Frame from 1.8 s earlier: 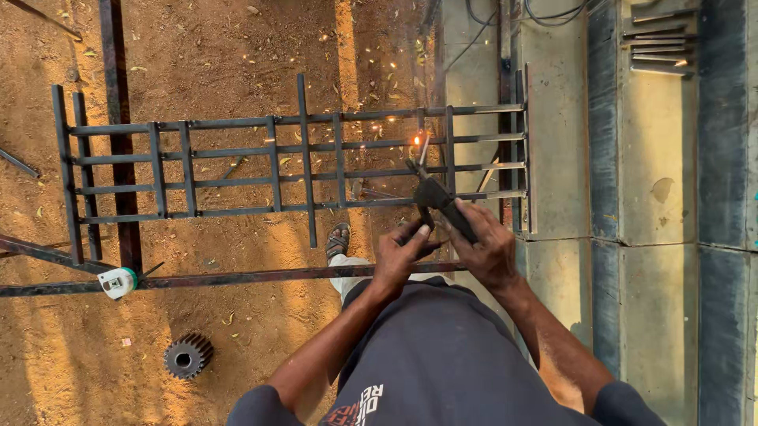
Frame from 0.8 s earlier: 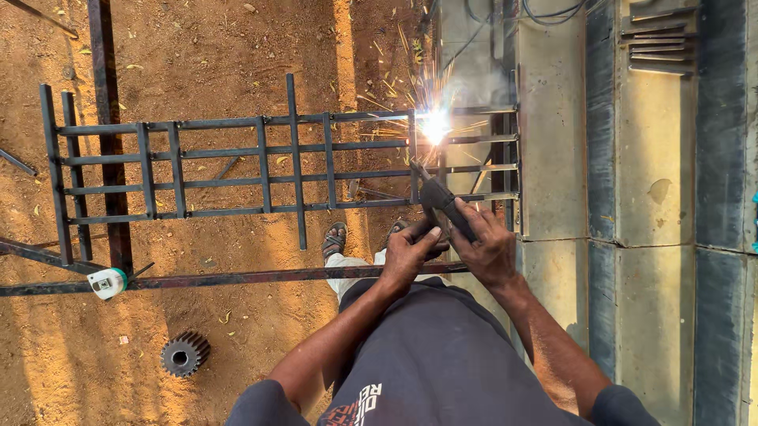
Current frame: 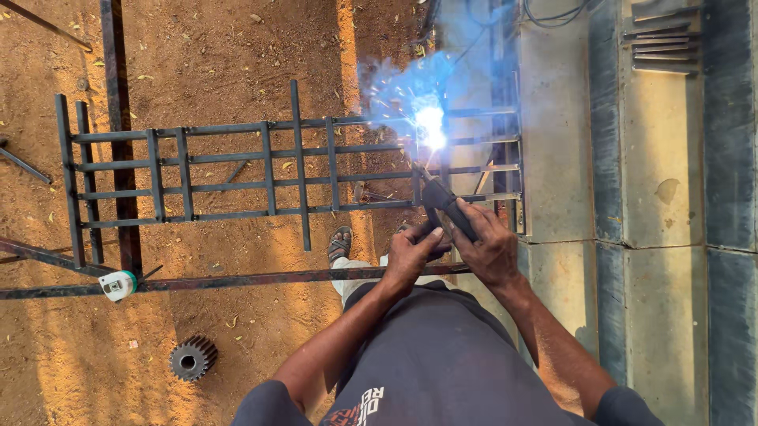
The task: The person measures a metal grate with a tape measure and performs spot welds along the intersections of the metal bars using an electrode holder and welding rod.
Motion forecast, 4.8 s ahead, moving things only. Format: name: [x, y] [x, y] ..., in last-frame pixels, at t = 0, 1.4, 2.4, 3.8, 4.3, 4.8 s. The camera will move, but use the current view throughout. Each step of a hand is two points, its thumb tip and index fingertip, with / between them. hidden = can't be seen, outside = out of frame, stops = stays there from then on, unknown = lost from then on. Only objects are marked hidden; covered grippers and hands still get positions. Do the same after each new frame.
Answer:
black electrode holder with welding rod: [442, 200] [457, 235] [460, 240] [488, 242] [500, 244] [505, 244]
left hand: [437, 231]/[443, 226] [443, 258]/[437, 251] [444, 260]/[436, 251] [482, 258]/[471, 250] [489, 261]/[480, 254] [493, 261]/[486, 257]
right hand: [454, 229]/[462, 201] [452, 262]/[459, 247] [456, 262]/[465, 249] [483, 261]/[487, 249] [496, 262]/[504, 249] [501, 263]/[506, 249]

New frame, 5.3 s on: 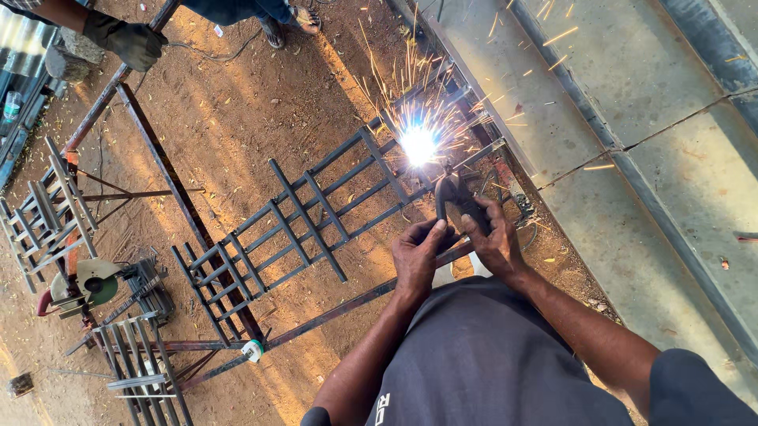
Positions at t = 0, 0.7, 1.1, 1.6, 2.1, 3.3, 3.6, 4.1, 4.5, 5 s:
black electrode holder with welding rod: [458, 199] [442, 220] [438, 237] [464, 217] [465, 217] [466, 217] [469, 211] [439, 225] stops
left hand: [440, 225]/[442, 222] [418, 245]/[420, 233] [431, 257]/[436, 246] [444, 244]/[445, 233] [447, 244]/[448, 235] [447, 243]/[448, 236] [446, 251]/[444, 240] [425, 254]/[426, 245] [425, 256]/[424, 248] [421, 256]/[419, 250]
right hand: [465, 218]/[476, 198] [447, 240]/[458, 221] [447, 259]/[448, 237] [472, 238]/[480, 220] [469, 239]/[476, 222] [471, 239]/[478, 219] [471, 237]/[481, 219] [448, 246]/[456, 230] stops

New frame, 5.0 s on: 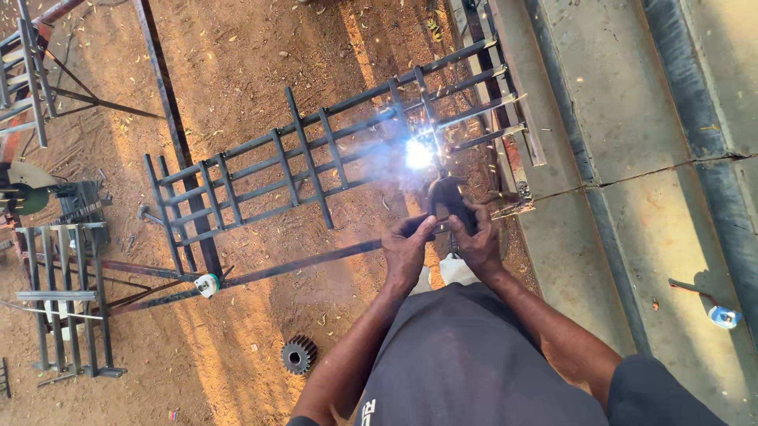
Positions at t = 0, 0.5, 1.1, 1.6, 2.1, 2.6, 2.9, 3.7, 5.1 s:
black electrode holder with welding rod: [450, 199] [448, 198] [421, 163] [404, 123] [411, 118] [409, 114] [408, 113] [410, 111] [420, 110]
left hand: [430, 220]/[427, 215] [430, 221]/[430, 219] [415, 194]/[419, 188] [408, 162]/[414, 155] [411, 161]/[419, 156] [433, 155]/[430, 124] [428, 152]/[428, 126] [428, 153]/[429, 126] [445, 169]/[446, 154]
right hand: [451, 219]/[461, 203] [449, 219]/[458, 205] [441, 186]/[435, 154] [417, 141]/[402, 116] [426, 134]/[413, 109] [422, 129]/[410, 106] [427, 132]/[417, 107] [428, 133]/[417, 106] [435, 132]/[429, 104]

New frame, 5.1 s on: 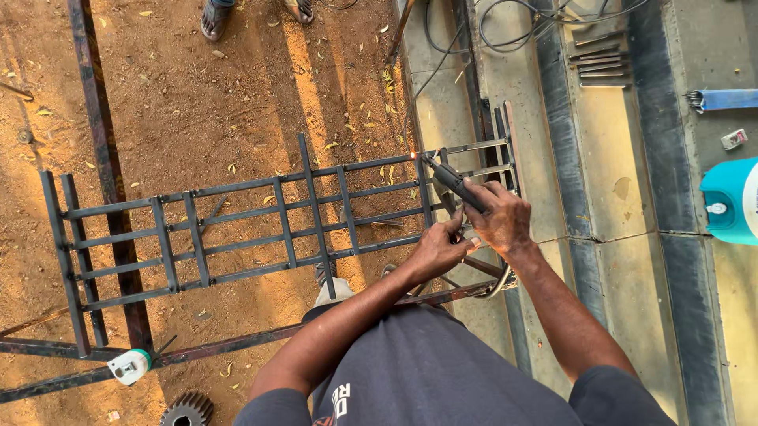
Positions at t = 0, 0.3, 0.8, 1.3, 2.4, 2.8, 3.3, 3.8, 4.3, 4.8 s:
black electrode holder with welding rod: [452, 181] [442, 183] [417, 188] [389, 187] [315, 187] [276, 188] [186, 205] [30, 198] outside outside
left hand: [477, 243]/[463, 223] [464, 243]/[450, 215] [443, 248]/[428, 213] [412, 250]/[403, 218] [335, 247]/[331, 208] [288, 240]/[293, 207] [164, 227]/[185, 223] [12, 220]/[39, 218] [19, 262]/[38, 245] outside/[26, 236]
right hand: [467, 205]/[467, 180] [455, 206]/[456, 181] [432, 210]/[432, 185] [403, 211]/[401, 186] [328, 211]/[327, 187] [283, 204]/[282, 181] [199, 213]/[196, 215] [36, 220]/[56, 188] outside outside

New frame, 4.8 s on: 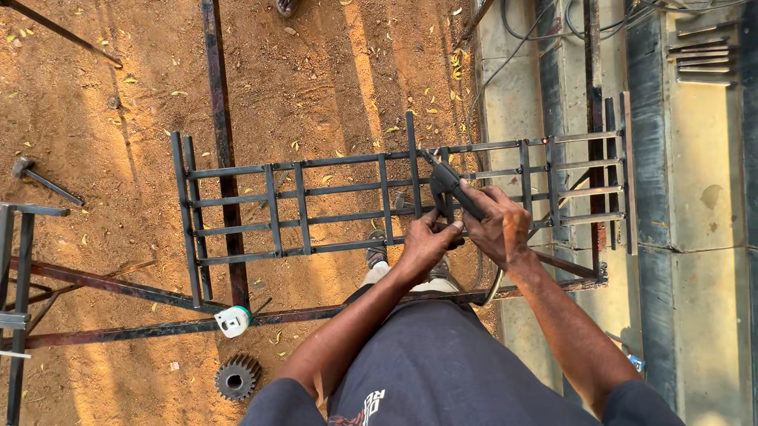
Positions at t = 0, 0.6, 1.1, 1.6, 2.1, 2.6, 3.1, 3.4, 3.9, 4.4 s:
black electrode holder with welding rod: [450, 185] [449, 174] [452, 173] [448, 174] [416, 177] [416, 175] [416, 176] [419, 176] [420, 178] [390, 186]
left hand: [459, 224]/[456, 213] [460, 215]/[455, 209] [462, 212]/[457, 208] [455, 213]/[452, 207] [428, 216]/[426, 209] [427, 215]/[426, 212] [429, 214]/[428, 210] [430, 216]/[429, 213] [431, 216]/[431, 214] [400, 223]/[398, 214]
right hand: [467, 210]/[463, 181] [466, 202]/[463, 171] [468, 200]/[467, 170] [463, 201]/[465, 170] [434, 204]/[431, 171] [434, 202]/[431, 172] [435, 203]/[433, 172] [437, 205]/[436, 174] [437, 204]/[438, 175] [408, 211]/[405, 182]

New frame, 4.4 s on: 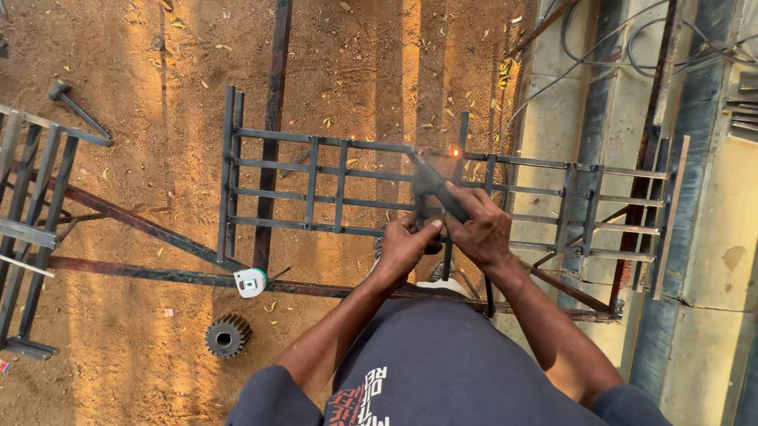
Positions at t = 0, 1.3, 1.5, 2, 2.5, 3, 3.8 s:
black electrode holder with welding rod: [434, 185] [433, 183] [433, 183] [436, 185] [499, 238] [580, 313] [583, 340]
left hand: [437, 224]/[433, 213] [436, 218]/[435, 216] [436, 217]/[436, 216] [437, 218]/[437, 215] [499, 256]/[501, 253] [588, 374]/[580, 355] [552, 409]/[543, 383]
right hand: [447, 213]/[450, 184] [445, 209]/[451, 182] [445, 210]/[450, 184] [447, 212]/[451, 184] [514, 245]/[502, 235] [575, 334]/[558, 308] [577, 359]/[593, 341]

